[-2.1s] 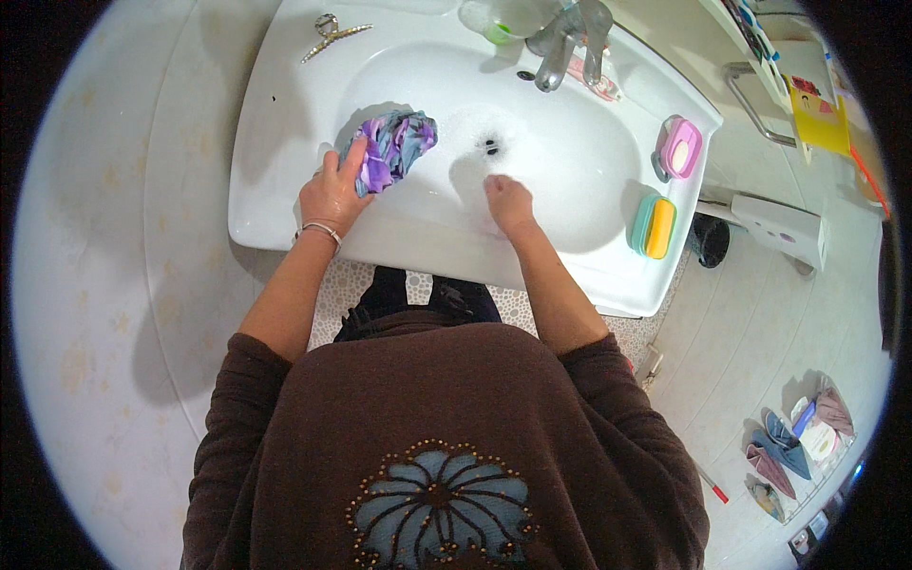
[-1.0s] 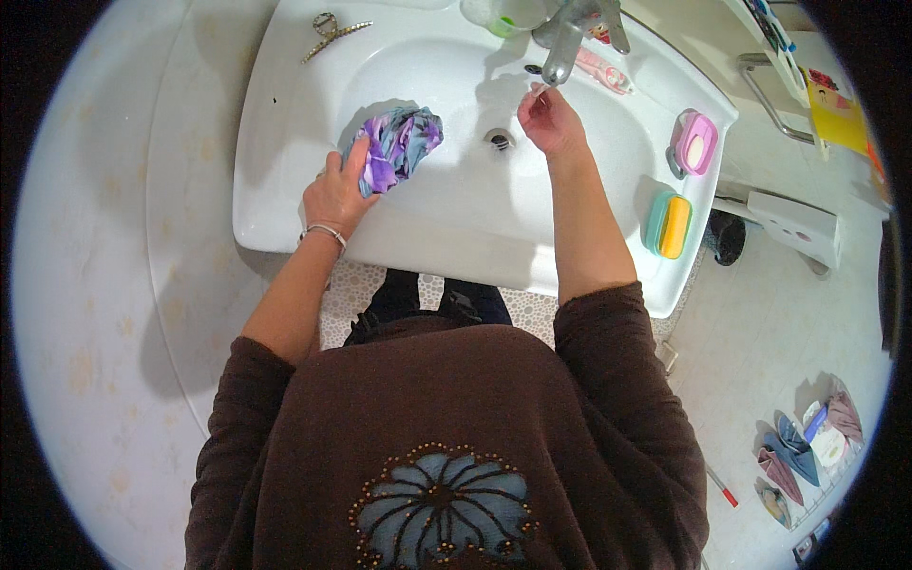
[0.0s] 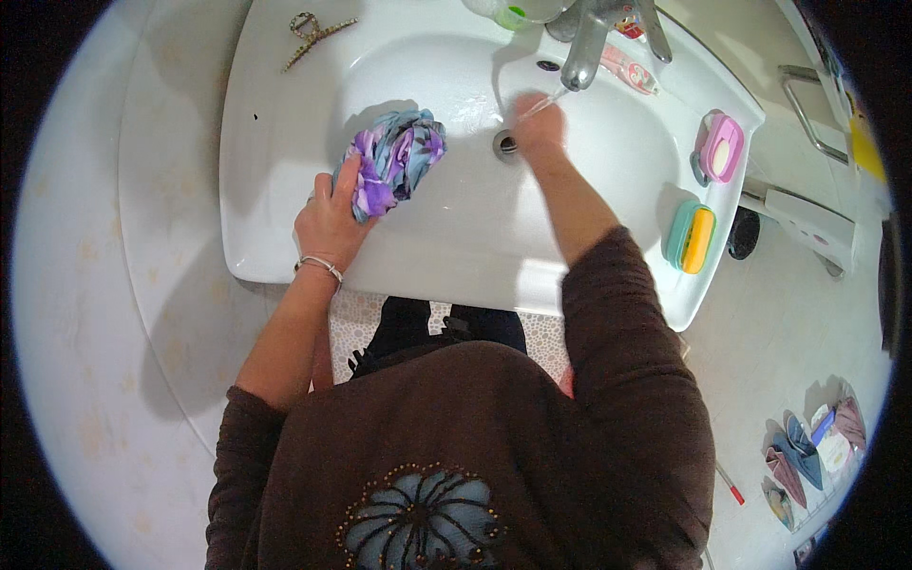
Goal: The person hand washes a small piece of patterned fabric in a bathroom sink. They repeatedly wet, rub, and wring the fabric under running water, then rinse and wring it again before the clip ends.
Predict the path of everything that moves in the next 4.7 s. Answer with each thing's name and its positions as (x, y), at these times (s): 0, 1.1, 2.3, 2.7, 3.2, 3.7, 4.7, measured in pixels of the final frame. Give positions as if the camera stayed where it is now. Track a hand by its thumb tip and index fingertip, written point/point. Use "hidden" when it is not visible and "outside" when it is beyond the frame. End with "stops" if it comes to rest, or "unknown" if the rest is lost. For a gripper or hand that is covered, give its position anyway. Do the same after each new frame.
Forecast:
blue and purple patterned fabric: (395, 160) (377, 143) (441, 87) (346, 185) (578, 234) (534, 230) (538, 219)
left hand: (371, 217)/(353, 156) (371, 201)/(327, 153) (363, 240)/(324, 192) (272, 260)/(232, 232) (393, 213)/(380, 183) (480, 189)/(501, 172) (481, 158)/(491, 146)
right hand: (521, 105)/(520, 112) (391, 121)/(371, 121) (432, 83)/(469, 61) (314, 224)/(289, 215) (566, 248)/(556, 224) (534, 245)/(522, 218) (526, 237)/(520, 214)

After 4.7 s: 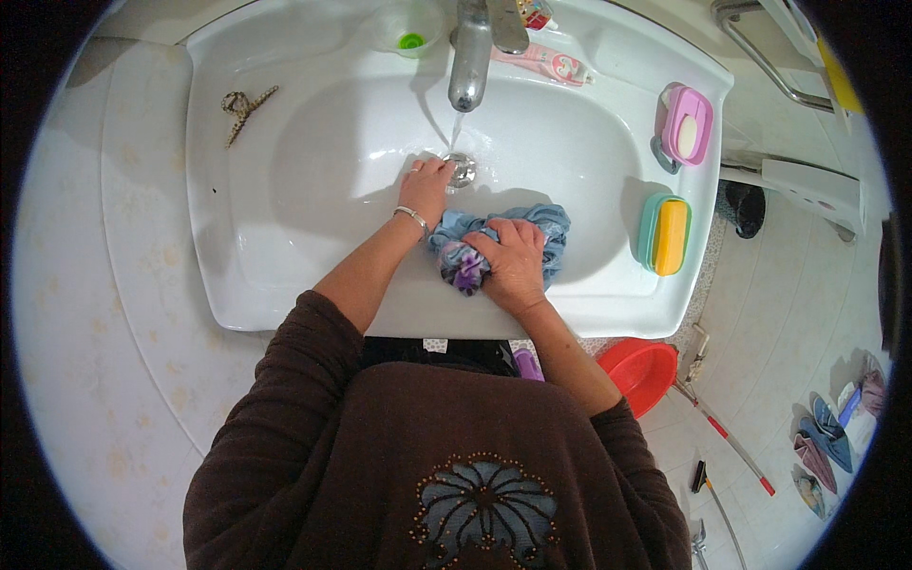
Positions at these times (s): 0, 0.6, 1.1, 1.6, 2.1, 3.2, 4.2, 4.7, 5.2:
blue and purple patterned fabric: (492, 242) (494, 245) (496, 244) (495, 244) (494, 243) (494, 243) (458, 231) (432, 156) (432, 186)
left hand: (439, 184)/(449, 169) (449, 194)/(459, 174) (446, 187)/(449, 167) (448, 197)/(459, 173) (443, 204)/(449, 190) (448, 171)/(437, 162) (427, 185)/(440, 191) (337, 153)/(302, 137) (431, 213)/(422, 195)
right hand: (482, 262)/(471, 240) (481, 263)/(470, 240) (482, 264)/(470, 240) (481, 263)/(471, 239) (482, 263)/(470, 240) (484, 260)/(472, 239) (478, 249)/(453, 211) (530, 183)/(526, 136) (490, 223)/(487, 198)

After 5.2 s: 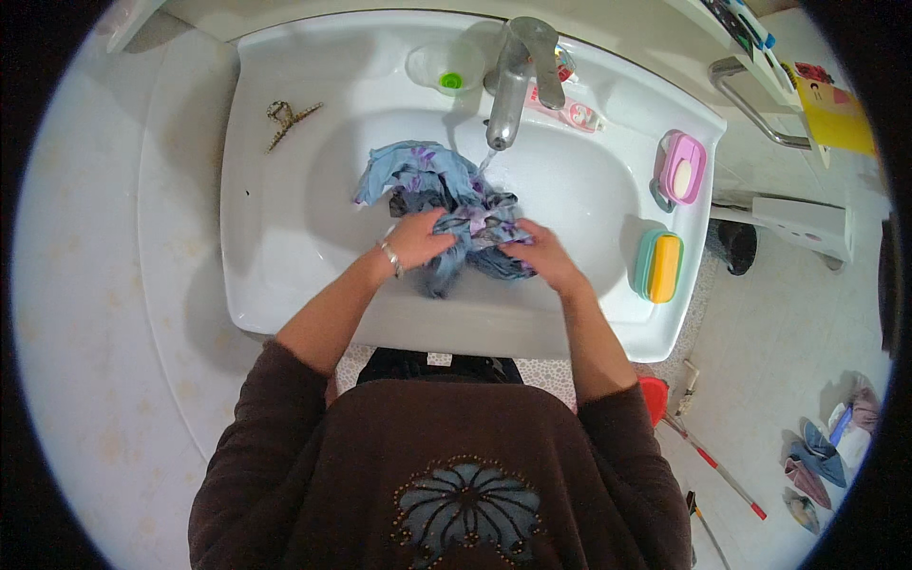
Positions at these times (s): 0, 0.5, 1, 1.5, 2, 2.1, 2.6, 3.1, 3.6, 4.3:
blue and purple patterned fabric: (453, 214) (464, 246) (529, 242) (453, 196) (476, 193) (478, 196) (472, 191) (467, 196) (475, 194) (465, 218)
left hand: (451, 238)/(443, 221) (463, 242)/(478, 229) (495, 235)/(509, 201) (453, 217)/(462, 170) (486, 218)/(478, 187) (483, 225)/(470, 203) (459, 227)/(476, 166) (466, 239)/(458, 181) (453, 224)/(488, 170) (452, 212)/(457, 192)
right hand: (505, 252)/(502, 229) (510, 242)/(511, 221) (587, 249)/(563, 218) (473, 211)/(484, 173) (489, 218)/(500, 197) (491, 215)/(502, 195) (462, 206)/(478, 169) (465, 229)/(469, 189) (490, 211)/(508, 167) (484, 224)/(487, 198)

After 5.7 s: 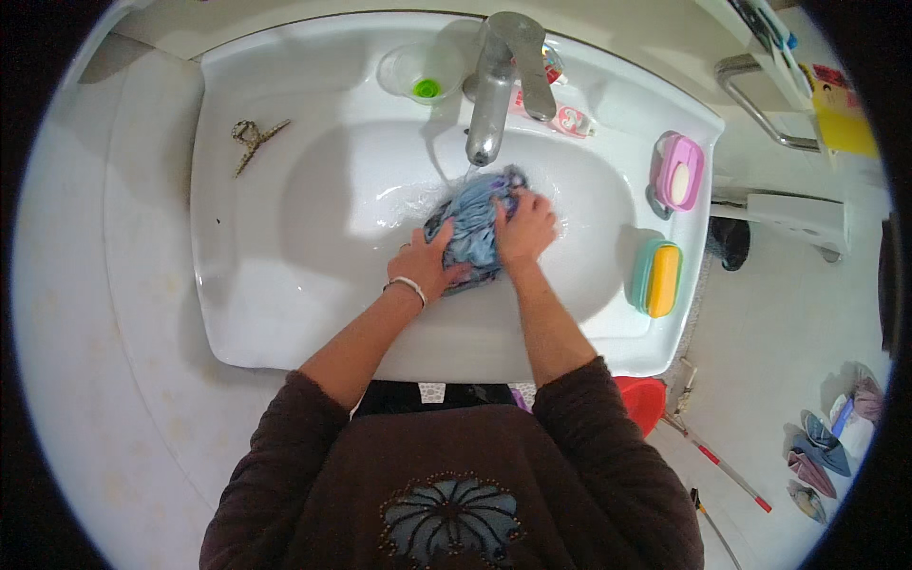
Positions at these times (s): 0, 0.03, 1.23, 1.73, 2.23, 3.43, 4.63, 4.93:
blue and purple patterned fabric: (472, 228) (473, 229) (457, 262) (463, 237) (460, 253) (466, 255) (468, 241) (454, 238)
left hand: (457, 260)/(438, 223) (456, 259)/(443, 224) (437, 249)/(435, 229) (436, 242)/(437, 231) (433, 247)/(433, 226) (431, 247)/(434, 232) (430, 232)/(429, 220) (430, 232)/(423, 219)
right hand: (499, 203)/(508, 197) (503, 210)/(511, 205) (467, 302)/(462, 280) (459, 190)/(474, 196) (477, 296)/(471, 273) (461, 291)/(464, 272) (441, 248)/(454, 243) (452, 186)/(466, 197)

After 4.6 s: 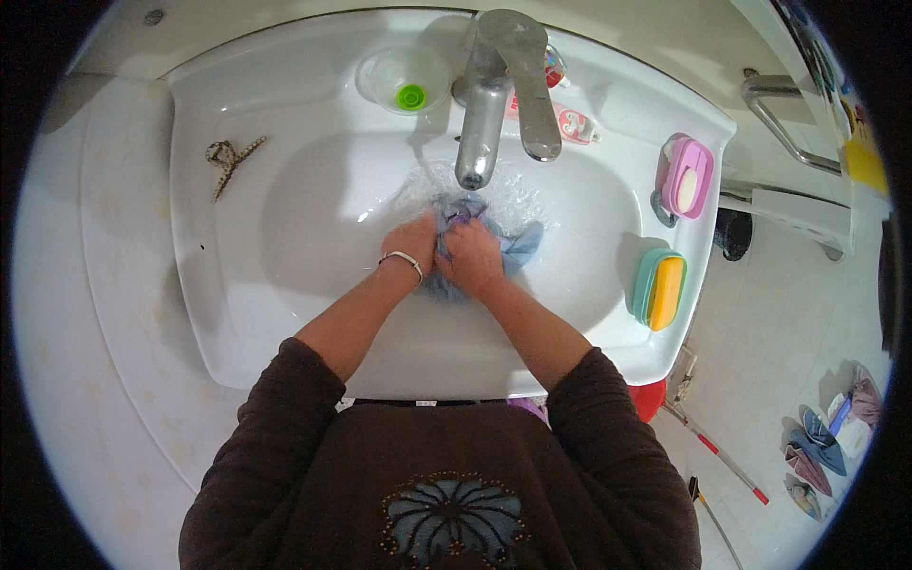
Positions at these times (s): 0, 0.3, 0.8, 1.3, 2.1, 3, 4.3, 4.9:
blue and purple patterned fabric: (463, 245) (448, 242) (482, 234) (416, 242) (424, 241) (422, 241) (415, 269) (465, 251)
left hand: (423, 236)/(423, 224) (423, 236)/(416, 223) (447, 227)/(453, 225) (394, 185)/(398, 197) (393, 225)/(396, 221) (399, 212)/(392, 213) (401, 227)/(413, 227) (429, 261)/(417, 221)
right hand: (435, 255)/(448, 248) (445, 187)/(460, 199) (428, 304)/(444, 268) (420, 229)/(421, 196) (431, 232)/(448, 190) (425, 231)/(447, 194) (408, 236)/(432, 206) (515, 254)/(512, 230)

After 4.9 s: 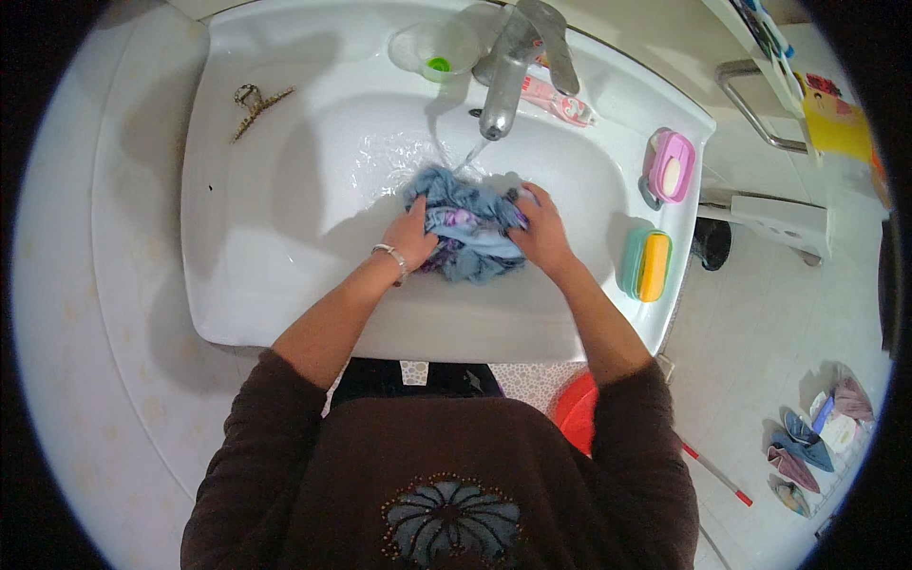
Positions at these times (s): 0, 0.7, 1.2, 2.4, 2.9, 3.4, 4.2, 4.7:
blue and purple patterned fabric: (466, 227) (479, 230) (467, 233) (455, 242) (453, 229) (452, 232) (447, 219) (461, 200)
left hand: (431, 234)/(421, 196) (433, 251)/(430, 236) (442, 237)/(437, 214) (417, 223)/(419, 206) (417, 221)/(416, 211) (425, 240)/(430, 202) (418, 214)/(411, 215) (453, 194)/(432, 184)
right hand: (513, 233)/(512, 210) (459, 180)/(469, 173) (479, 284)/(478, 266) (458, 286)/(457, 274) (443, 169)/(458, 177) (475, 290)/(468, 266) (453, 154)/(446, 158) (465, 201)/(468, 195)

